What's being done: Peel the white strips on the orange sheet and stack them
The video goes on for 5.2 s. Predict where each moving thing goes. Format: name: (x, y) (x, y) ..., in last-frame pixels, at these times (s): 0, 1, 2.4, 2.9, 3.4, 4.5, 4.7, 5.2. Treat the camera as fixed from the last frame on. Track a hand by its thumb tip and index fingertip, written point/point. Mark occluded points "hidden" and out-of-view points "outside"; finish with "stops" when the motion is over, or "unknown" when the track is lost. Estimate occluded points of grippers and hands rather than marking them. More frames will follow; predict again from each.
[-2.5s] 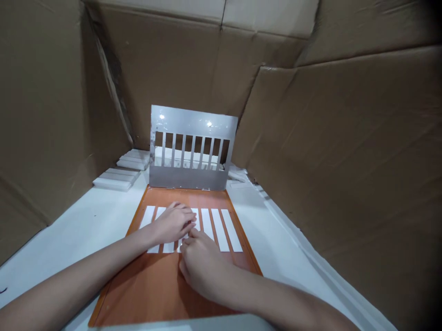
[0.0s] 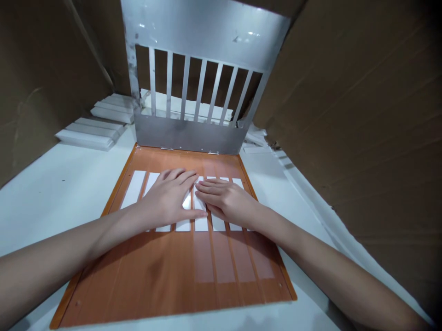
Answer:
clear plastic film strip: (201, 221) (201, 218) (200, 221) (202, 223) (202, 221) (199, 207) (199, 206) (198, 203)
left hand: (205, 211)/(200, 178) (206, 213)/(201, 178) (205, 212)/(203, 182) (206, 214)/(202, 186) stops
right hand: (204, 199)/(196, 200) (203, 202)/(197, 200) (210, 205)/(198, 206) (210, 264)/(204, 266) (208, 240)/(200, 226) (202, 199)/(203, 205) stops

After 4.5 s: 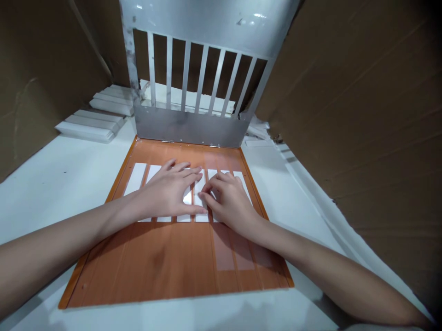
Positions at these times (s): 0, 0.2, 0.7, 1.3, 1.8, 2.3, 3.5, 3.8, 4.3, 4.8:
clear plastic film strip: (220, 225) (220, 225) (220, 225) (220, 225) (220, 225) (220, 225) (220, 225) (220, 213) stops
left hand: (206, 211)/(204, 179) (206, 209)/(203, 181) (204, 202)/(202, 180) (204, 210)/(203, 179) (208, 201)/(201, 181) (206, 185)/(201, 181) (214, 188)/(219, 189) (221, 197)/(217, 190) (227, 214)/(216, 189) (225, 213)/(215, 186)
right hand: (203, 191)/(204, 197) (203, 191)/(205, 197) (203, 191)/(206, 197) (202, 190)/(206, 197) (207, 182)/(209, 180) (204, 227)/(203, 234) (207, 228)/(206, 230) (226, 155)/(221, 153) (213, 157)/(212, 154) (217, 163)/(210, 154)

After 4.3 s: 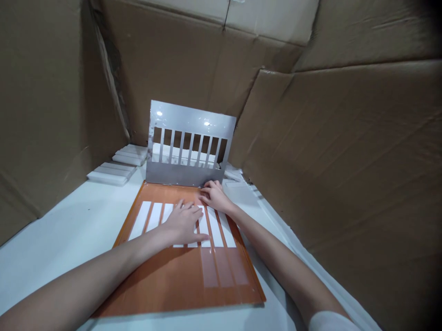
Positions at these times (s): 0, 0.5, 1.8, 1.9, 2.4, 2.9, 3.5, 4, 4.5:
clear plastic film strip: (205, 237) (205, 238) (206, 239) (205, 239) (206, 240) (206, 239) (206, 239) (206, 232) (204, 227)
left hand: (210, 239)/(203, 221) (209, 239)/(202, 218) (206, 235)/(203, 209) (207, 236)/(203, 210) (207, 235)/(204, 209) (206, 235)/(204, 211) (207, 235)/(202, 218) (202, 225)/(199, 223) (205, 230)/(202, 220)
right hand: (200, 196)/(200, 194) (203, 200)/(198, 193) (207, 223)/(199, 224) (207, 224)/(200, 225) (207, 224)/(200, 226) (211, 228)/(203, 232) (208, 270)/(210, 269) (207, 238)/(205, 230) (206, 224)/(204, 224)

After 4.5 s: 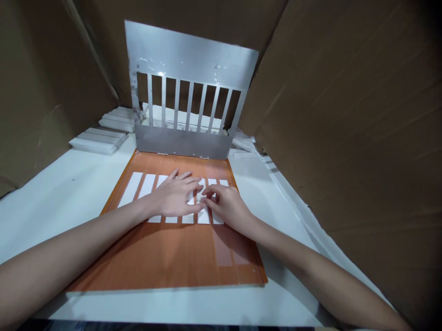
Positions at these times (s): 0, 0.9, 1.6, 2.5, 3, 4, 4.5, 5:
clear plastic film strip: (219, 222) (219, 222) (219, 222) (219, 222) (219, 222) (219, 222) (219, 222) (216, 213)
left hand: (204, 205)/(202, 193) (206, 209)/(205, 188) (206, 208)/(205, 188) (205, 195)/(200, 191) (210, 199)/(204, 183) (205, 186)/(205, 172) (213, 194)/(214, 193) (218, 201)/(214, 194)
right hand: (206, 199)/(203, 199) (203, 195)/(205, 199) (202, 195)/(205, 201) (223, 236)/(212, 239) (217, 233)/(212, 238) (213, 229)/(209, 230) (211, 230)/(209, 230) (216, 168)/(214, 164)

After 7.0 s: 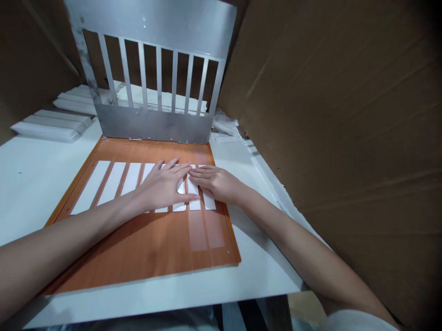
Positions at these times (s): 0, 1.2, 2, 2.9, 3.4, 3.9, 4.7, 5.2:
clear plastic film strip: (195, 202) (194, 202) (195, 196) (194, 189) stops
left hand: (196, 194)/(193, 168) (197, 195)/(195, 173) (193, 197)/(192, 178) (200, 202)/(193, 180) (197, 198)/(194, 177) (196, 195)/(194, 177) (196, 194)/(192, 179) (198, 179)/(190, 179)
right hand: (197, 184)/(188, 181) (201, 187)/(191, 185) (192, 210)/(192, 199) (195, 185)/(193, 188) (193, 182)/(195, 185) (193, 182)/(194, 185) (192, 181)/(195, 182) (209, 208)/(206, 217)

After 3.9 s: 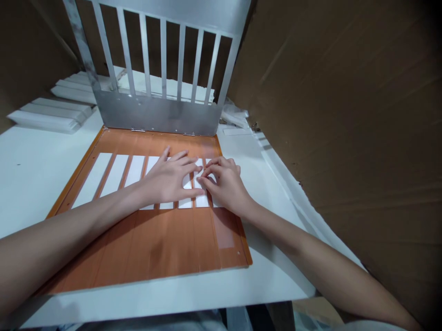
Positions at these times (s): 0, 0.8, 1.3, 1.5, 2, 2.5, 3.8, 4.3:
clear plastic film strip: (220, 211) (220, 211) (220, 211) (220, 211) (220, 211) (220, 211) (218, 198) (218, 199)
left hand: (204, 191)/(201, 172) (204, 190)/(199, 173) (205, 174)/(196, 174) (205, 173)/(199, 171) (213, 175)/(215, 169) (212, 174)/(212, 180) (222, 191)/(209, 166) (220, 191)/(214, 161)
right hand: (200, 177)/(201, 180) (199, 176)/(202, 177) (218, 206)/(214, 216) (219, 209)/(213, 216) (217, 209)/(213, 218) (224, 177)/(209, 182) (223, 178)/(209, 176) (222, 181)/(206, 177)

